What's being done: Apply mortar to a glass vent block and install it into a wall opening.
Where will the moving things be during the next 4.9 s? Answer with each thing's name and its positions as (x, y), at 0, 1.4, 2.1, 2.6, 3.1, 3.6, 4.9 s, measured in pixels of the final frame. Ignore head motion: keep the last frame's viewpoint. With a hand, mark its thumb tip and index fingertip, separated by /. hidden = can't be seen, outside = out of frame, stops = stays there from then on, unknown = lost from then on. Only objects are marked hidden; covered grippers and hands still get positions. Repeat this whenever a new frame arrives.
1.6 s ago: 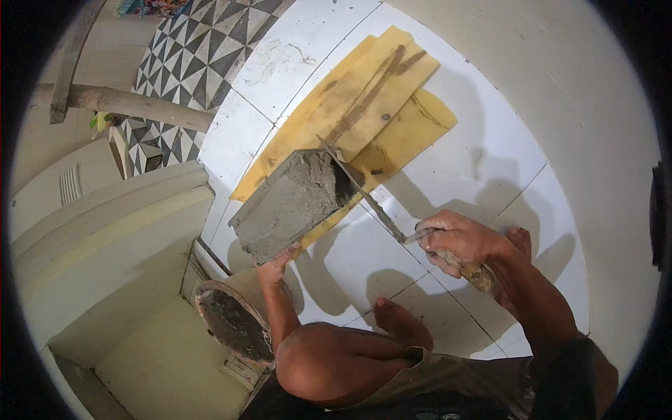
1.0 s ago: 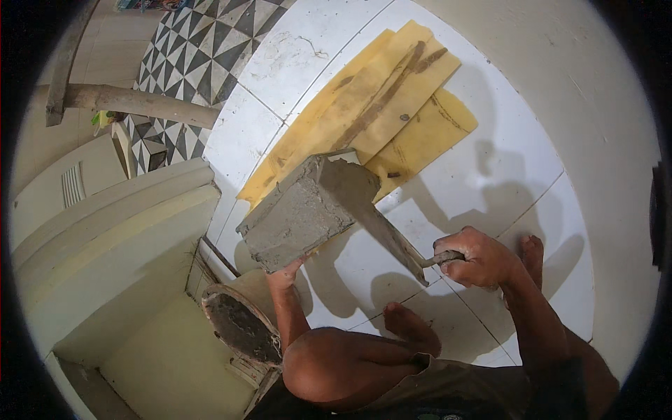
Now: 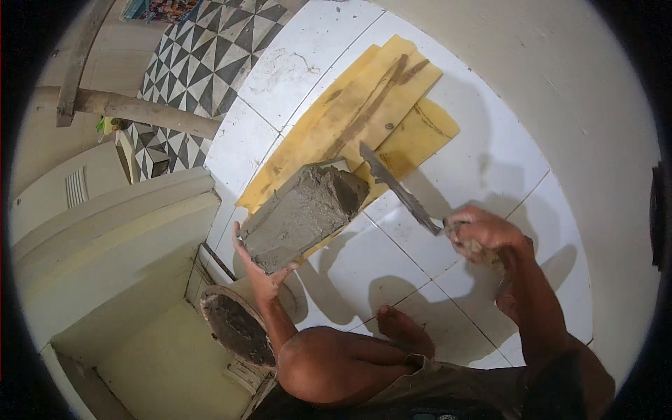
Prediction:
mortar-coated glass block: (301, 215) (300, 216) (292, 214) (302, 213) (300, 215) (301, 214) (249, 318)
steel trowel with wooden handle: (420, 213) (403, 227) (401, 237) (416, 211) (395, 220) (388, 189) (180, 338)
left hand: (300, 262)/(240, 223) (290, 262)/(246, 226) (287, 261)/(248, 228) (290, 261)/(248, 226) (290, 266)/(249, 230) (289, 267)/(249, 233) (275, 366)/(276, 356)
right hand: (456, 238)/(455, 244) (432, 247)/(431, 252) (438, 267)/(430, 273) (449, 240)/(443, 250) (422, 232)/(426, 237) (423, 209)/(414, 210) (199, 355)/(183, 333)

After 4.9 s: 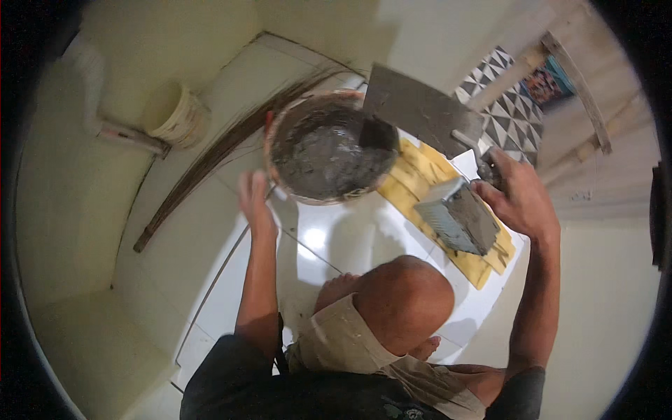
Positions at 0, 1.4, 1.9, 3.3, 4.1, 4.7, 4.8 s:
mortar-coated glass block: (458, 217) (458, 217) (458, 217) (455, 217) (459, 225) (463, 216) (471, 207)
steel trowel with wooden handle: (436, 121) (383, 195) (375, 191) (515, 245) (510, 268) (513, 282) (517, 286)
orange mortar bucket: (332, 148) (363, 164) (349, 156) (335, 150) stops
left hand: (258, 176)/(253, 170) (316, 185)/(312, 152) (293, 171)/(291, 157) (416, 218)/(435, 182) (422, 233)/(433, 191) (430, 233)/(433, 187) (435, 227)/(437, 176)
right hand: (479, 183)/(492, 173) (408, 217)/(412, 212) (412, 222)/(400, 232) (509, 303)/(500, 291) (490, 321)/(485, 310) (488, 325)/(484, 316) (491, 328)/(487, 318)

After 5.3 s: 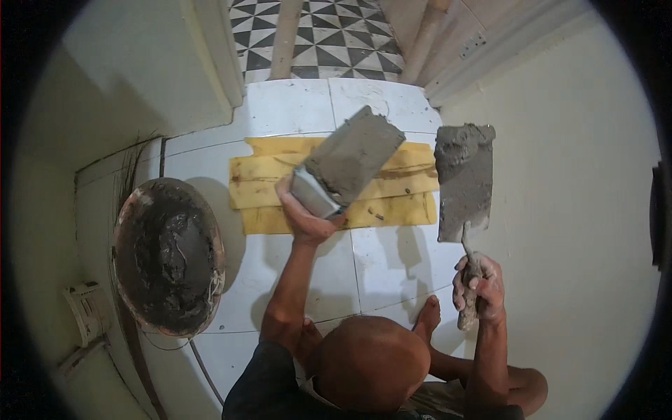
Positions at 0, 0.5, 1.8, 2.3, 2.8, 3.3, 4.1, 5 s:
mortar-coated glass block: (348, 161) (358, 164) (354, 168) (339, 181) (336, 187) (291, 237) stops
steel trowel with wooden handle: (465, 206) (440, 235) (385, 263) (387, 248) (360, 242) (419, 268) (178, 278) (237, 272)
orange mortar bucket: (169, 256) (169, 256) (169, 256) (169, 256) (169, 256) (169, 256) (209, 261) (209, 257)
left hand: (347, 207)/(289, 175) (348, 223)/(298, 182) (309, 175)/(309, 178) (315, 170)/(313, 172) (321, 169)/(319, 170) (314, 185)/(307, 175) (150, 301)/(147, 288) (130, 312)/(143, 265)
right hand: (474, 282)/(460, 268) (454, 301)/(446, 295) (428, 285)/(418, 285) (432, 275)/(423, 276) (397, 263)/(387, 264) (463, 277)/(452, 278) (203, 266)/(208, 259) (306, 253)/(303, 240)

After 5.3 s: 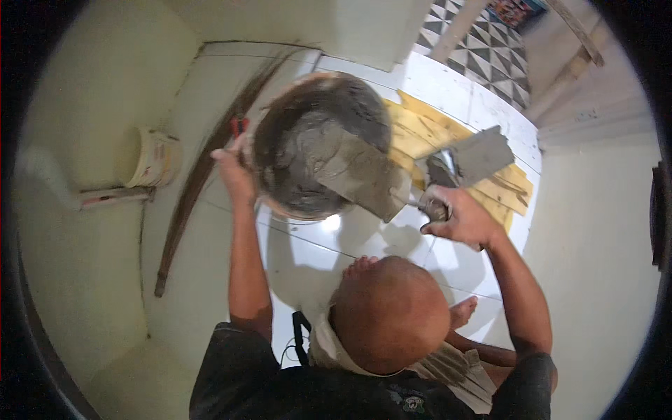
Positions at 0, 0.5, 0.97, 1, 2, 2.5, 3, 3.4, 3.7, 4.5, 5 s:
steel trowel with wooden handle: (375, 182) (444, 236) (465, 229) (466, 230) (438, 216) (440, 184) (344, 141) (340, 161) (347, 157) (398, 203) (451, 209)
orange mortar bucket: (318, 145) (305, 142) (308, 142) (308, 142) (309, 143) (305, 143) (333, 155) (337, 159) (342, 158) (309, 142) (314, 142)
left hand: (212, 152)/(245, 135) (205, 144)/(230, 135) (198, 144)/(231, 133) (201, 142)/(233, 132) (206, 143)/(237, 132) (208, 143)/(237, 132) (278, 148)/(263, 137) (294, 160)/(274, 146) (267, 162)/(269, 148) (215, 144)/(238, 144) (219, 137)/(239, 135)
right hand: (428, 228)/(430, 206) (469, 263)/(461, 256) (490, 260)/(482, 255) (493, 261)/(485, 257) (459, 254)/(447, 247) (448, 233)/(439, 228) (392, 152)/(394, 149) (370, 182)/(375, 185) (377, 180)/(381, 181) (446, 243)/(449, 231) (476, 228)/(473, 231)

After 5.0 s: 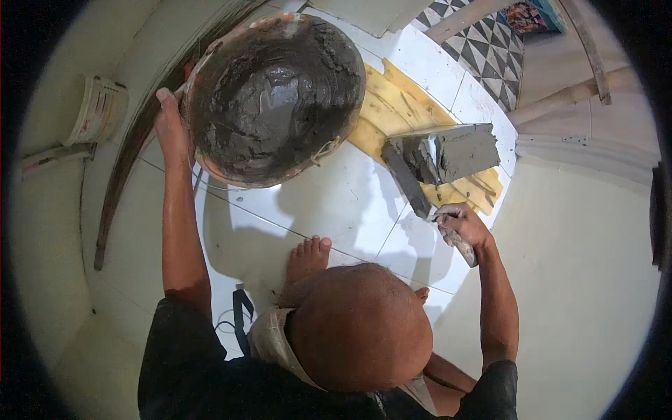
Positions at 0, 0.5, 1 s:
steel trowel with wooden handle: (417, 197) (431, 208) (450, 234)
right hand: (441, 223)/(437, 224) (456, 238)/(454, 242) (476, 267)/(473, 270)

